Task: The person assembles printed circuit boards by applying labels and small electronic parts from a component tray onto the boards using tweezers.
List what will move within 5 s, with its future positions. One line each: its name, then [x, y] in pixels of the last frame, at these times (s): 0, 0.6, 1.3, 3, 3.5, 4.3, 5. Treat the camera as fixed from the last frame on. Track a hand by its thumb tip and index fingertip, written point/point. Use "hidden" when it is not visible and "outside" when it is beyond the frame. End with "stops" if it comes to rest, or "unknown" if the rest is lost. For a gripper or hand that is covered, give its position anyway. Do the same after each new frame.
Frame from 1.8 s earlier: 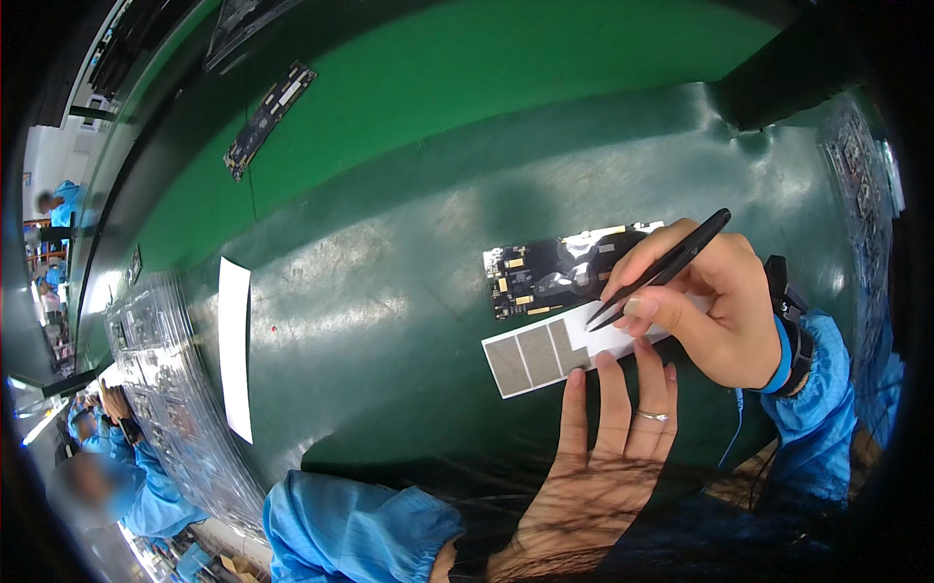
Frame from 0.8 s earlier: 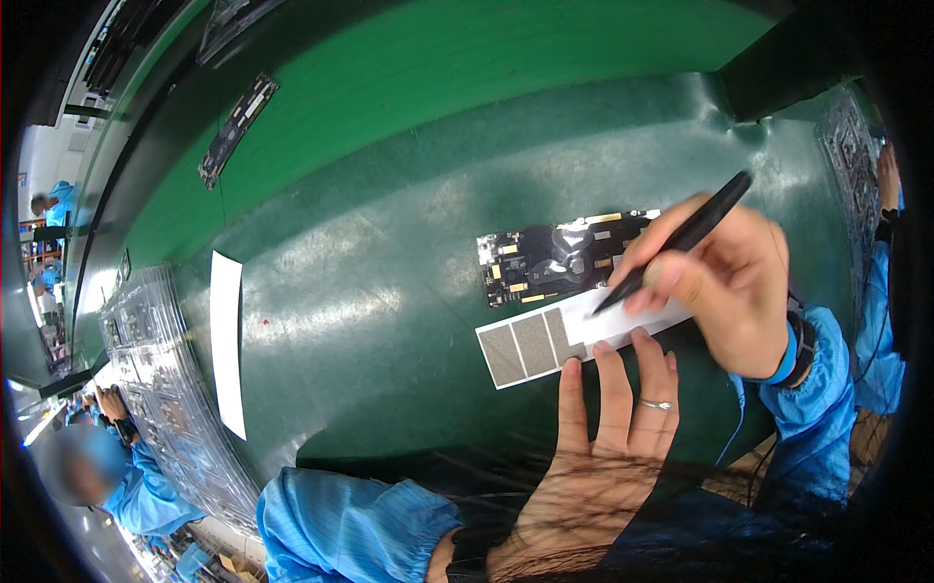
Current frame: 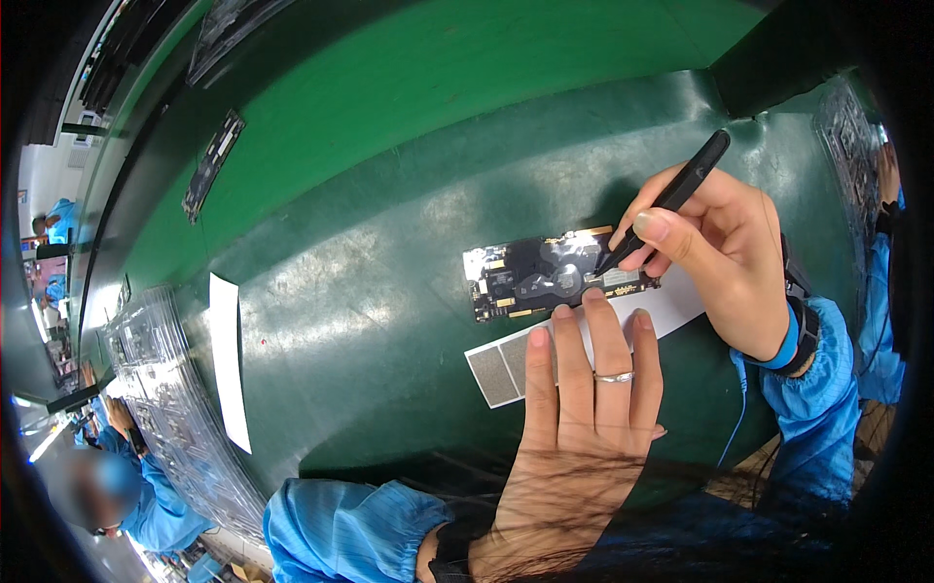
black tweezers: [664, 201] [671, 195] [655, 220] [678, 133] [663, 84] [659, 68] [646, 75]
black circuit board: [560, 273] [574, 266] hidden [306, 58] [179, 114] stops
black circuit board: hidden hidden hidden hidden [259, 489] [196, 462] [198, 462]
right hand: [647, 215]/[631, 217] [651, 212]/[637, 215] [633, 238]/[617, 242] [678, 126]/[655, 125] [666, 91]/[640, 70] [662, 90]/[639, 55] [646, 75]/[627, 71]

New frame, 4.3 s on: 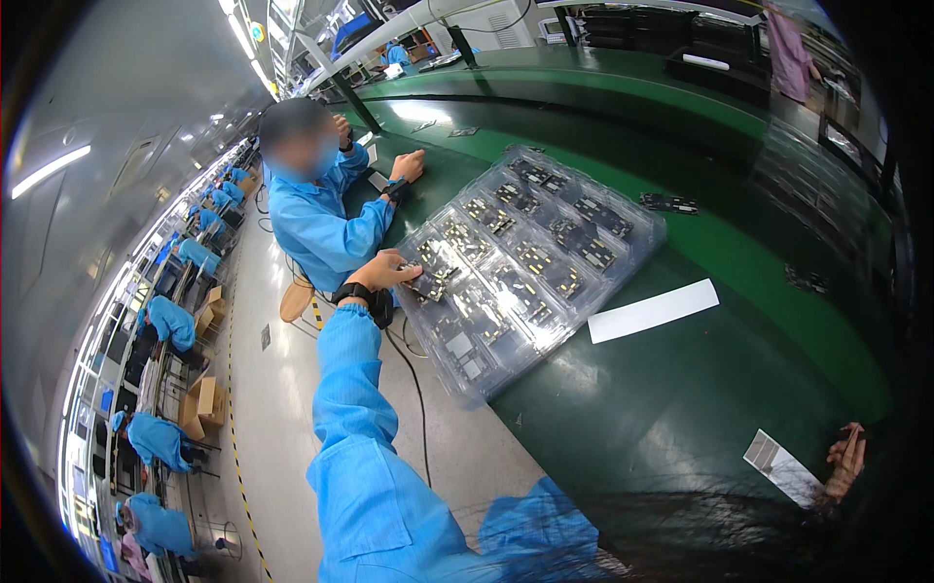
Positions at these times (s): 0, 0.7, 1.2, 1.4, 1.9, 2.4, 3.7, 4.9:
black tweezers: [852, 433] [848, 428] [828, 449] [848, 451] [858, 439] [851, 441] [851, 444] [804, 472]
black circuit board: [428, 281] [426, 283] [666, 282] [772, 411] [748, 462] stops
black circuit board: [433, 271] [430, 272] [680, 264] [797, 394] [803, 406] [799, 434] [775, 409] [783, 430]
white backing strip with gray stickers: [785, 469] [785, 469] [785, 469] [785, 469] [785, 469] [785, 469] [785, 469] [746, 513]
left hand: [423, 271]/[404, 270] [419, 268]/[408, 259] [656, 253]/[649, 238] [795, 395]/[788, 380] [810, 399]/[801, 381] [791, 451]/[807, 429] [758, 435]/[778, 402] outside/[757, 542]
right hand: [844, 445]/[852, 420] [848, 427]/[844, 421] [824, 443]/[818, 439] [843, 447]/[836, 442] [861, 433]/[855, 422] [859, 435]/[850, 426] [855, 439]/[848, 431] [793, 479]/[799, 462]

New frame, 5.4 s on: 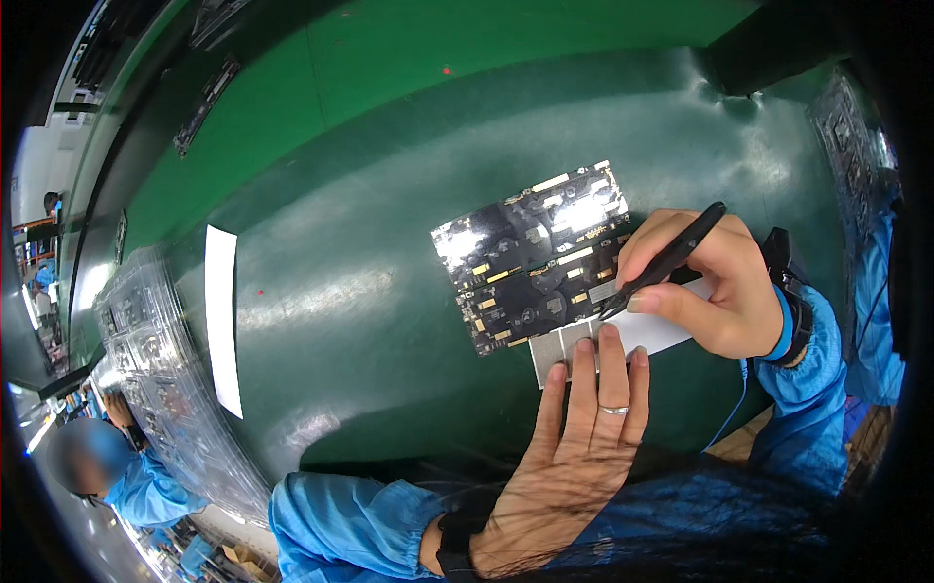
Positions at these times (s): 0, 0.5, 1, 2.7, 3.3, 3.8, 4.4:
black tweezers: [664, 261] [686, 176] [678, 178] [742, 201] [673, 282] [688, 208] [678, 204]
left hand: [623, 438]/[630, 363] [596, 441]/[631, 352] [645, 410]/[632, 312] [645, 418]/[630, 320] [629, 440]/[626, 374] [645, 427]/[636, 335] [649, 427]/[641, 335]
right hand: [641, 300]/[633, 270] [668, 206]/[653, 188] [660, 214]/[649, 195] [699, 251]/[695, 207] [639, 320]/[638, 294] [669, 245]/[664, 232] [660, 253]/[651, 235]

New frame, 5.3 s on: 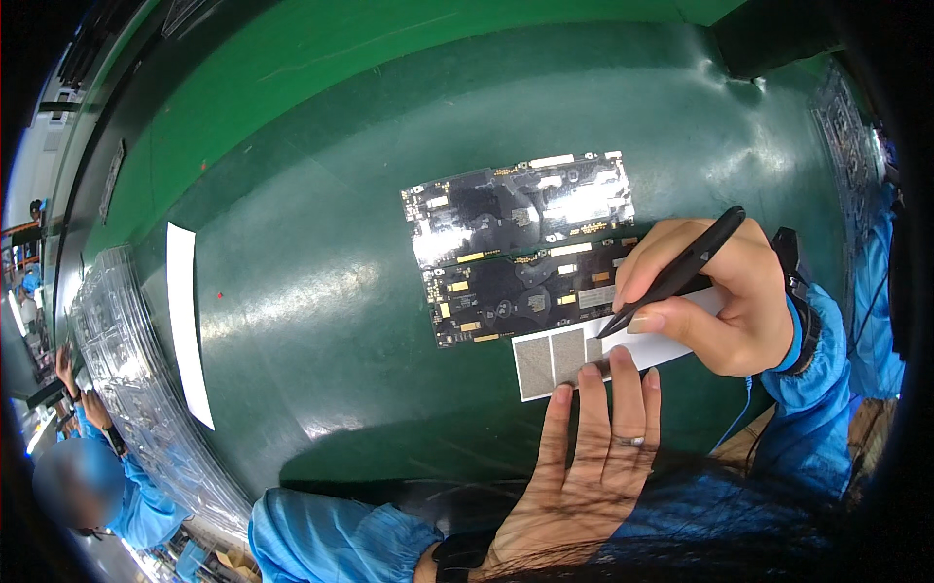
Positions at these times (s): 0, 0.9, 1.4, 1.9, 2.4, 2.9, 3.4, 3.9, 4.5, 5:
black tweezers: [673, 273] [641, 170] [652, 168] [645, 170] [645, 166] [645, 166] [731, 90] [684, 198] [668, 221] [618, 88]
black circuit board: [534, 293] [534, 295] [535, 294] [536, 294] [537, 294] [534, 292] [550, 305] outside stops
white backing strip with gray stickers: [628, 344] [641, 344] [641, 344] [641, 344] [641, 344] [641, 344] [641, 344] [607, 330] [612, 327] [641, 326]
left hand: [638, 452]/[639, 379] [647, 427]/[611, 330] [643, 411]/[611, 319] [633, 397]/[610, 308] [623, 381]/[608, 298] [629, 396]/[592, 313] [544, 332]/[547, 256] [576, 491]/[606, 383] [588, 472]/[610, 370] [614, 359]/[577, 241]
right hand: [640, 319]/[639, 286] [619, 208]/[604, 194] [625, 205]/[610, 191] [620, 211]/[604, 194] [623, 206]/[606, 192] [618, 216]/[601, 193] [734, 87]/[692, 71] [657, 252]/[632, 218] [643, 255]/[626, 238] [602, 111]/[582, 108]

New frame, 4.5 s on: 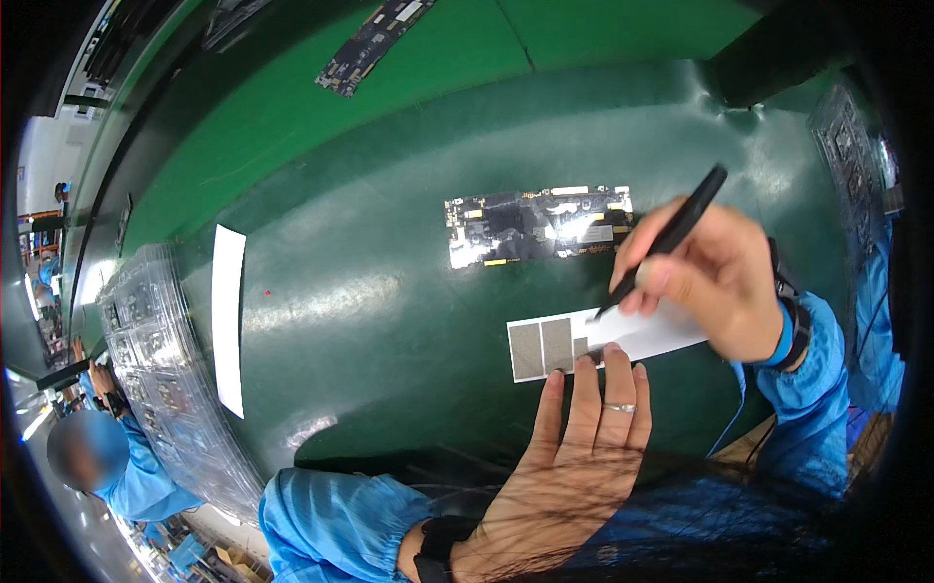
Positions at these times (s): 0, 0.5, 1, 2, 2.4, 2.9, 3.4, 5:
black tweezers: [664, 240] [624, 127] [634, 128] [660, 261] [669, 137] [665, 133] [682, 137] [681, 146]
white backing strip with gray stickers: [620, 337] [643, 333] [643, 333] [628, 345] [649, 322] stops
left hand: [595, 470]/[617, 373] [620, 362]/[588, 257] [599, 339]/[584, 243] [645, 442]/[634, 374] [651, 372]/[628, 274] [640, 363]/[618, 259] [642, 365]/[637, 247] [642, 338]/[632, 253]
right hand: [642, 270]/[628, 256] [609, 148]/[593, 144] [619, 157]/[607, 150] [637, 305]/[630, 283] [658, 154]/[641, 152] [653, 150]/[636, 147] [674, 165]/[657, 156] [677, 157]/[661, 166]

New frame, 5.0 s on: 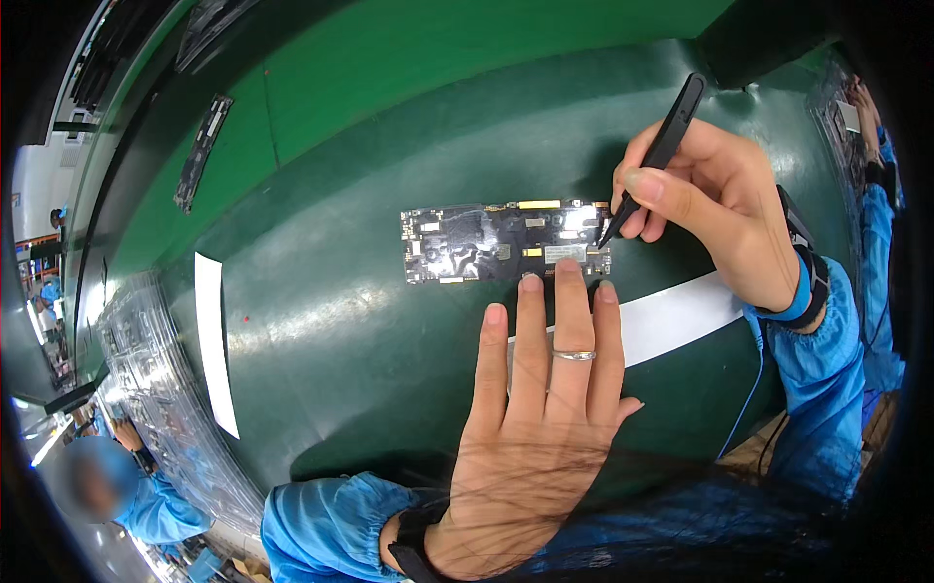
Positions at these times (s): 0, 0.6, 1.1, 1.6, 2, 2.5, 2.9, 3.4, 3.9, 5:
black tweezers: [652, 159] [668, 151] [657, 144] [664, 140] [661, 133] [703, 98] [714, 86] [699, 90] [681, 53] [690, 52]
black circuit board: [506, 242] [531, 228] [523, 227] [546, 223] [576, 216] [569, 220] [564, 235] outside [79, 143] [79, 143]
left hand: [610, 370]/[592, 286] [636, 380]/[612, 273] [630, 369]/[608, 269] [636, 371]/[626, 266] [646, 369]/[639, 262] [646, 376]/[639, 269] [558, 331]/[560, 217] [399, 50]/[317, 16] [191, 468]/[168, 477] [143, 443]/[151, 451]
right hand: [643, 176]/[626, 182] [659, 169]/[640, 173] [646, 161]/[632, 169] [653, 161]/[641, 162] [653, 156]/[644, 159] [702, 102]/[669, 104] [711, 95]/[668, 93] [695, 81]/[668, 85] [681, 48]/[657, 45] [684, 41]/[661, 42]

